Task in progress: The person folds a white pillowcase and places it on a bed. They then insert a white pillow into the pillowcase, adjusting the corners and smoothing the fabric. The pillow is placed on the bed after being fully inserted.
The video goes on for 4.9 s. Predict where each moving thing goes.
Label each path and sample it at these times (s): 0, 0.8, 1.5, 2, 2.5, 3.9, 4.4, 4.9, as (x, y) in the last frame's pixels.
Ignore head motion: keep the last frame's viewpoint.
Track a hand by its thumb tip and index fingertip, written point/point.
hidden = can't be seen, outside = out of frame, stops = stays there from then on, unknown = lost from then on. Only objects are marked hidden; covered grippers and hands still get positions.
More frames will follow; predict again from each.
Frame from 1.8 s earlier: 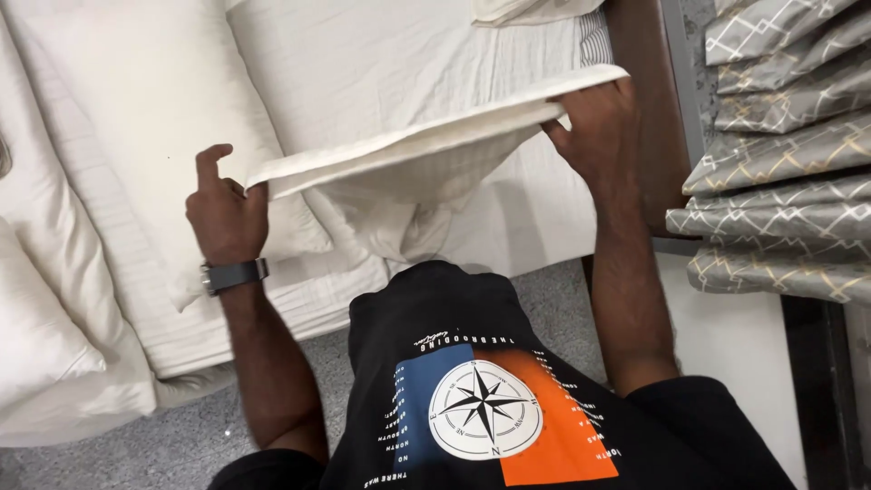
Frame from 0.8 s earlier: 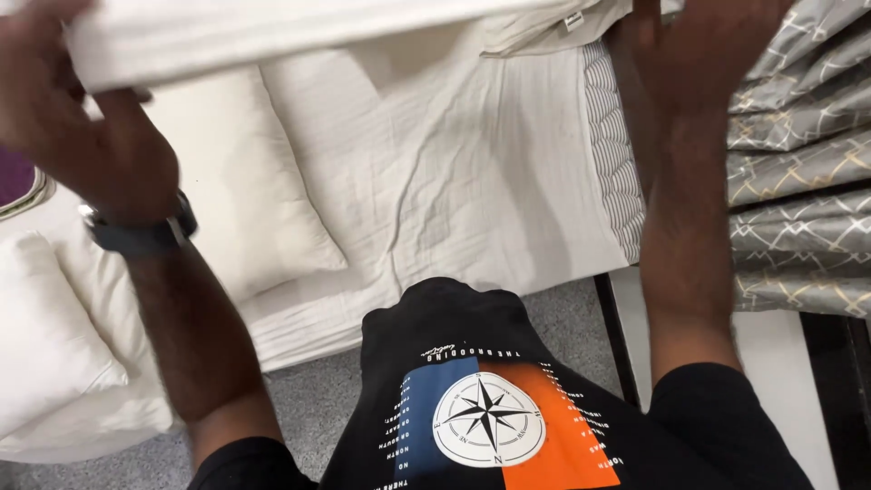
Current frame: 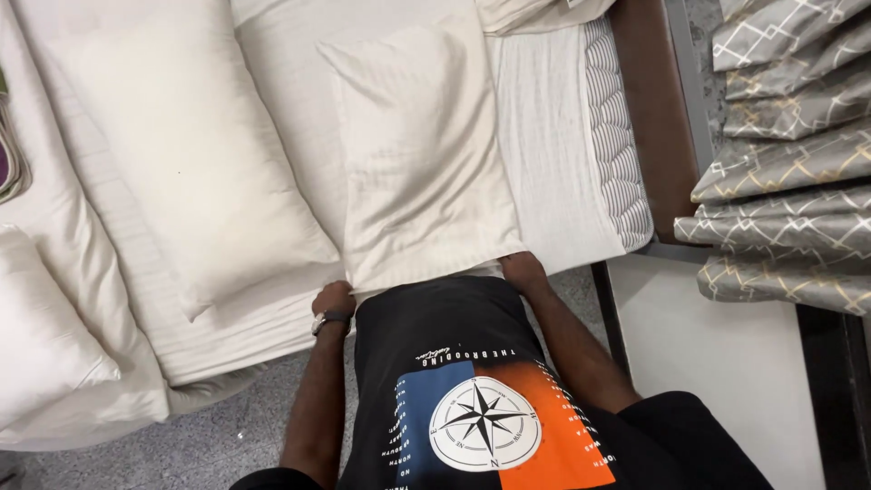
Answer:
white striped pillowcase: (422, 157) (423, 157) (392, 148) (389, 184) (380, 184) (524, 189) (550, 188) (577, 190)
left hand: (347, 295)/(350, 288) (387, 263)/(384, 243) (403, 225)/(414, 212) (363, 231)/(371, 218) (236, 172)/(215, 203) (315, 187)/(322, 190) (353, 201)/(362, 209) (365, 215)/(365, 212)
right hand: (502, 264)/(498, 256) (472, 237)/(478, 239) (422, 224)/(417, 201) (426, 221)/(430, 210) (533, 161)/(533, 155) (714, 148)/(708, 162) (745, 152)/(735, 163) (778, 163)/(769, 172)

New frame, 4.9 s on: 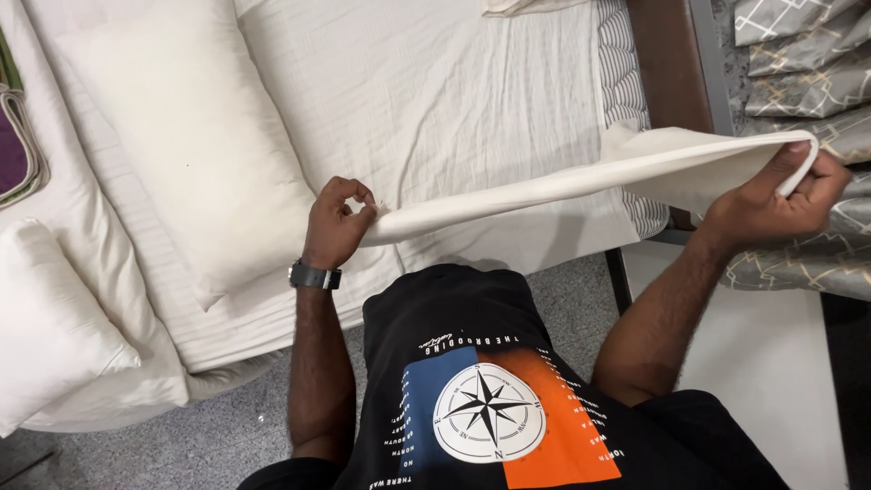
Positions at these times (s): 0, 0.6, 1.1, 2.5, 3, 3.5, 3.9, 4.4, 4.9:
white striped pillowcase: (585, 178) (529, 179) (435, 197) (463, 117) (480, 120) (498, 157) (494, 202) (491, 170) outside
left hand: (370, 207)/(369, 203) (325, 172)/(323, 171) (216, 144)/(219, 147) (457, 236)/(449, 233) (432, 219)/(424, 203) (465, 250)/(451, 227) (481, 281)/(481, 242) (330, 134)/(319, 133) outside
right hand: (802, 147)/(792, 157) (756, 145)/(755, 152) (618, 225)/(631, 216) (454, 239)/(451, 223) (467, 231)/(463, 219) (517, 257)/(516, 244) (580, 242)/(585, 233) (643, 135)/(646, 128) outside

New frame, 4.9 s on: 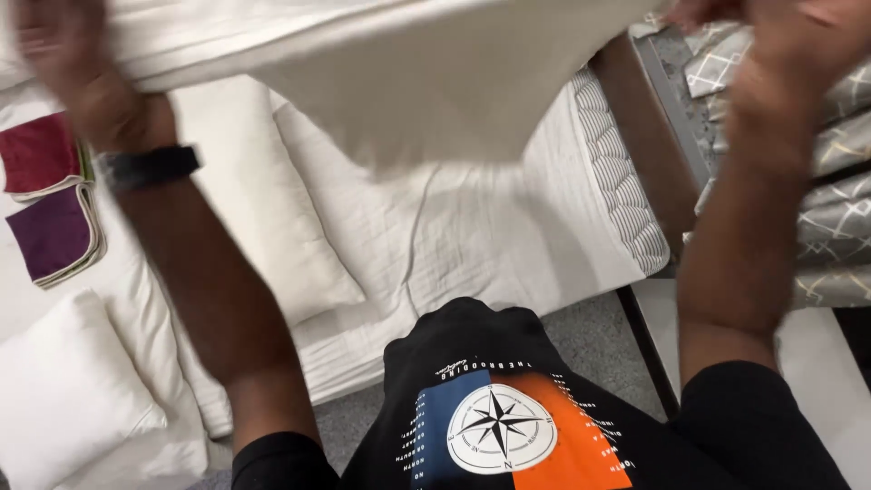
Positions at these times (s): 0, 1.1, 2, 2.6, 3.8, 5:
white striped pillowcase: (415, 68) (441, 223) (423, 186) (428, 184) (440, 267) (436, 242)
left hand: (115, 10)/outside (362, 324)/(367, 312) (334, 214)/(339, 213) (366, 222)/(344, 224) (365, 275)/(357, 280) (365, 219)/(360, 222)
right hand: (735, 1)/outside (576, 295)/(581, 301) (535, 192)/(541, 193) (502, 221)/(509, 225) (521, 247)/(528, 233) (491, 195)/(495, 196)

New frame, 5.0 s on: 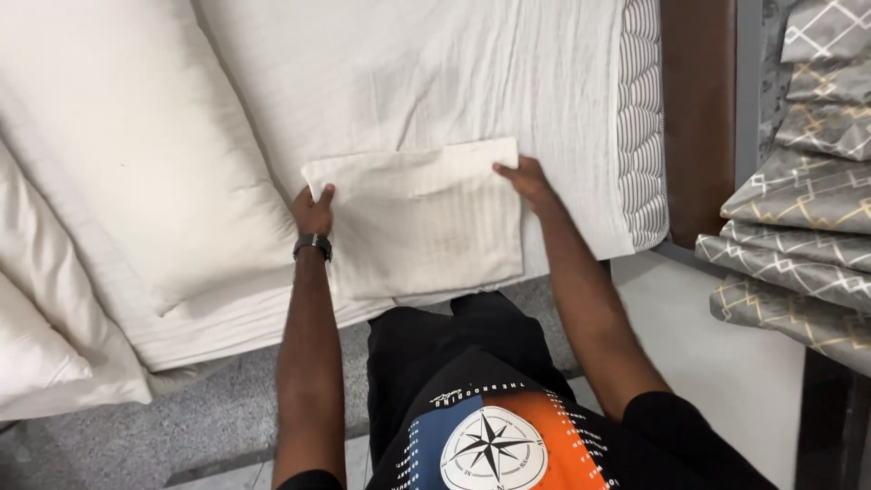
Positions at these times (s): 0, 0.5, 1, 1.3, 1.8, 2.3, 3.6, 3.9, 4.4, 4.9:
white striped pillowcase: (422, 220) (418, 154) (429, 177) (434, 181) (454, 183) (445, 177) (445, 192) (480, 171) (450, 197) (449, 189)
left hand: (332, 187)/(325, 188) (395, 239)/(411, 232) (437, 271)/(440, 255) (433, 264)/(431, 251) (443, 279)/(415, 255) (391, 240)/(388, 234) (332, 165)/(353, 161) (256, 178)/(287, 171) (366, 288)/(383, 289) (369, 274)/(384, 276)
right hand: (493, 166)/(496, 162) (528, 167)/(553, 139) (441, 293)/(436, 259) (455, 264)/(453, 260) (495, 248)/(477, 238) (500, 238)/(485, 228) (541, 175)/(539, 161) (647, 171)/(654, 161) (527, 276)/(524, 268) (514, 268)/(517, 257)

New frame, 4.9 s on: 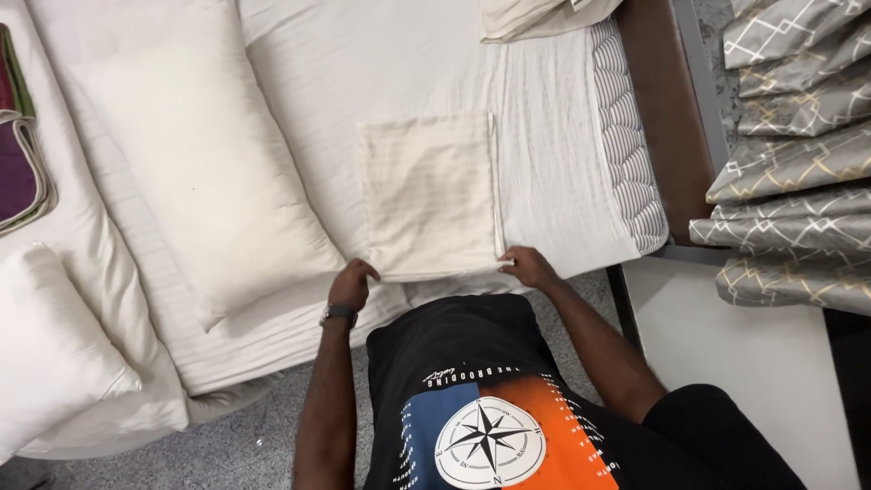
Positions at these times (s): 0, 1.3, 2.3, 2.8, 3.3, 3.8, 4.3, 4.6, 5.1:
white striped pillowcase: (431, 196) (423, 181) (456, 250) (448, 244) (474, 229) (474, 228) (473, 238) (402, 274) (294, 374)
left hand: (361, 275)/(375, 277) (372, 226)/(360, 239) (403, 273)/(393, 279) (421, 271)/(416, 270) (472, 270)/(469, 251) (454, 289)/(459, 271) (421, 283)/(420, 281) (372, 302)/(380, 294) (264, 420)/(269, 399)
right hand: (498, 268)/(501, 259) (485, 207)/(490, 214) (520, 251)/(529, 248) (453, 251)/(457, 241) (502, 226)/(504, 222) (498, 241)/(514, 226) (474, 247)/(477, 235) (400, 292)/(403, 264) (309, 387)/(291, 351)

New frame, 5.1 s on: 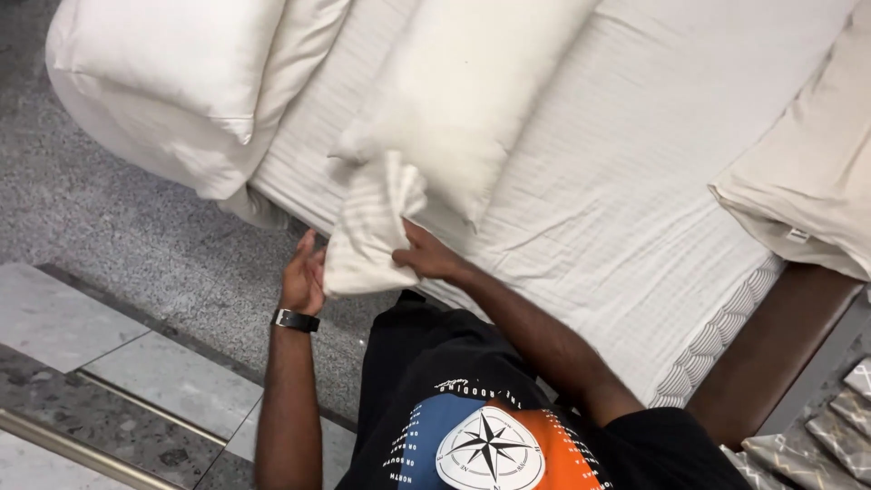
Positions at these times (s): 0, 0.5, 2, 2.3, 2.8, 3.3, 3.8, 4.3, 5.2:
white striped pillowcase: (372, 229) (306, 183) (329, 182) stops
bare white pillow: (470, 75) (470, 75) (418, 59) (433, 56) (448, 7) stops
pillow in cream case with tag: (814, 170) (814, 170) (814, 170) (814, 170) (814, 170) (814, 170) (838, 148) (858, 220) (770, 310)
left hand: (320, 241)/(324, 225) (271, 198)/(273, 191) (335, 115)/(325, 119) (391, 186)/(377, 151) (425, 262)/(426, 228) (497, 268)/(495, 246) (483, 278)/(482, 264) (540, 284)/(541, 248) (551, 264)/(587, 212)
right hand: (393, 255)/(394, 210) (360, 194)/(351, 171) (436, 207)/(447, 182) (461, 249)/(464, 230) (536, 298)/(540, 291) (742, 194)/(761, 204) (773, 172)/(767, 180) (625, 263)/(624, 265) (748, 386)/(738, 362)

